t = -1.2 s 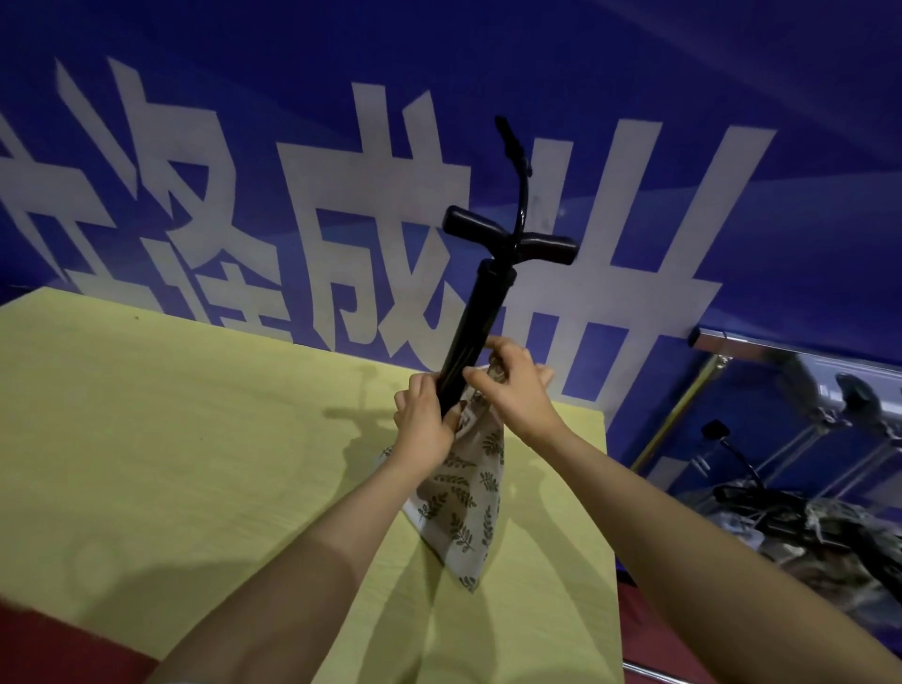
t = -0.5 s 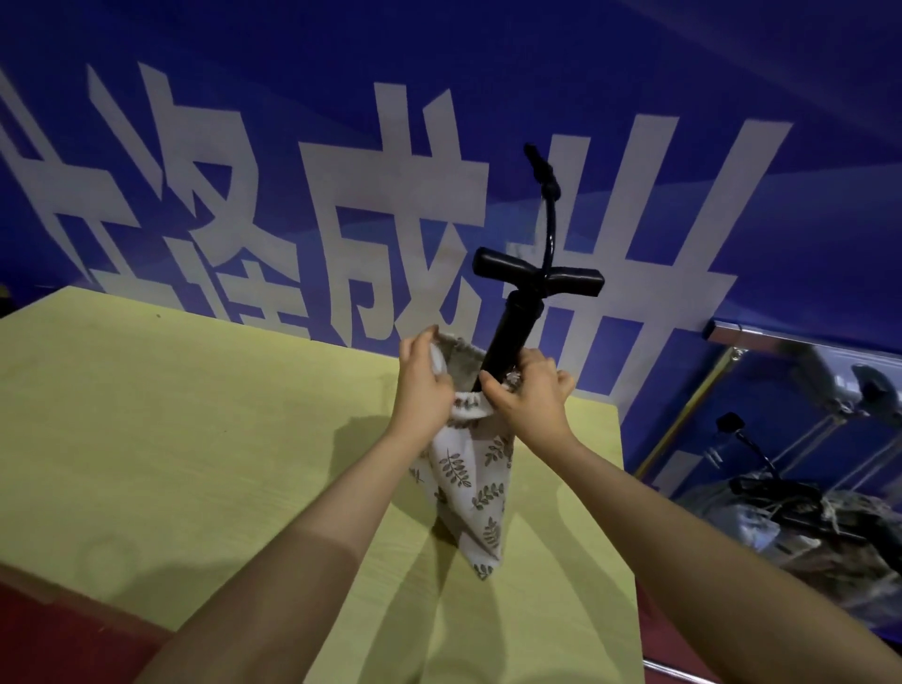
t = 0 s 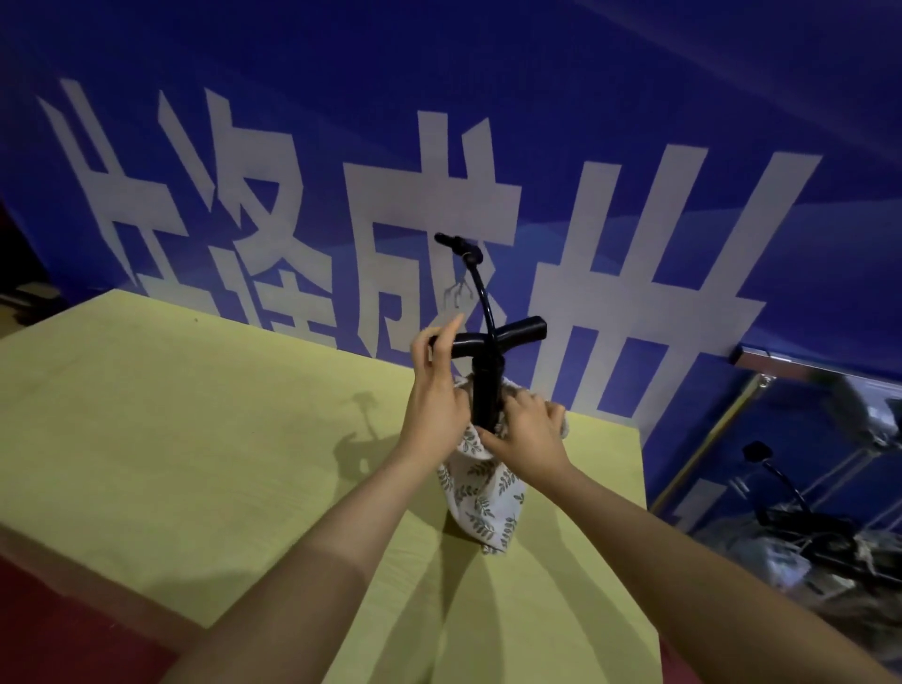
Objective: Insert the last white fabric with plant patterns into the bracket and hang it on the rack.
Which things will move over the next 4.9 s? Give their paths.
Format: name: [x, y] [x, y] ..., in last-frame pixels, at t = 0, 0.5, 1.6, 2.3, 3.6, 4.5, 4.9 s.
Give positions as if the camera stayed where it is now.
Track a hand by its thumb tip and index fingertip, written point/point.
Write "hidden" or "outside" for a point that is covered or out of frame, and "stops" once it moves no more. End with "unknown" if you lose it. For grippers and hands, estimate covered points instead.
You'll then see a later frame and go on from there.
black hand pump with T-handle and hose: [488, 375] [503, 375] [524, 343] [549, 337] outside outside outside
white leaf-patterned drawstring bag: [483, 487] [492, 478] [511, 446] [524, 445] outside outside outside
left hand: [455, 389]/[458, 313] [465, 381]/[491, 327] [513, 341]/[515, 328] [530, 351]/[539, 331] outside outside outside
right hand: [474, 422]/[489, 403] [522, 421]/[523, 414] [555, 324]/[529, 311] [565, 212]/[588, 256] outside outside outside

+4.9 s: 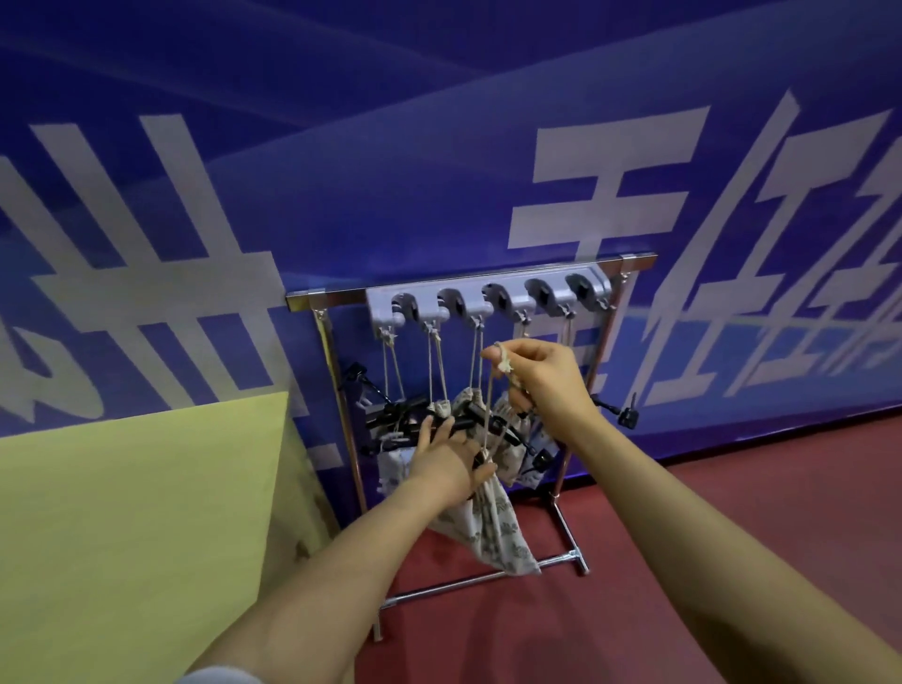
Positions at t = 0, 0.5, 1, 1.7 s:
black hand pump with T-handle and hose: [486, 451] [636, 467] [694, 411] [623, 375]
white leaf-patterned drawstring bag: [486, 522] [642, 484] [697, 436] [621, 388]
left hand: [491, 460]/[472, 448] [625, 424]/[595, 421] [647, 342]/[641, 358] [596, 320]/[607, 329]
right hand: [489, 349]/[482, 361] [618, 348]/[608, 364] [656, 324]/[667, 335] [613, 307]/[617, 309]

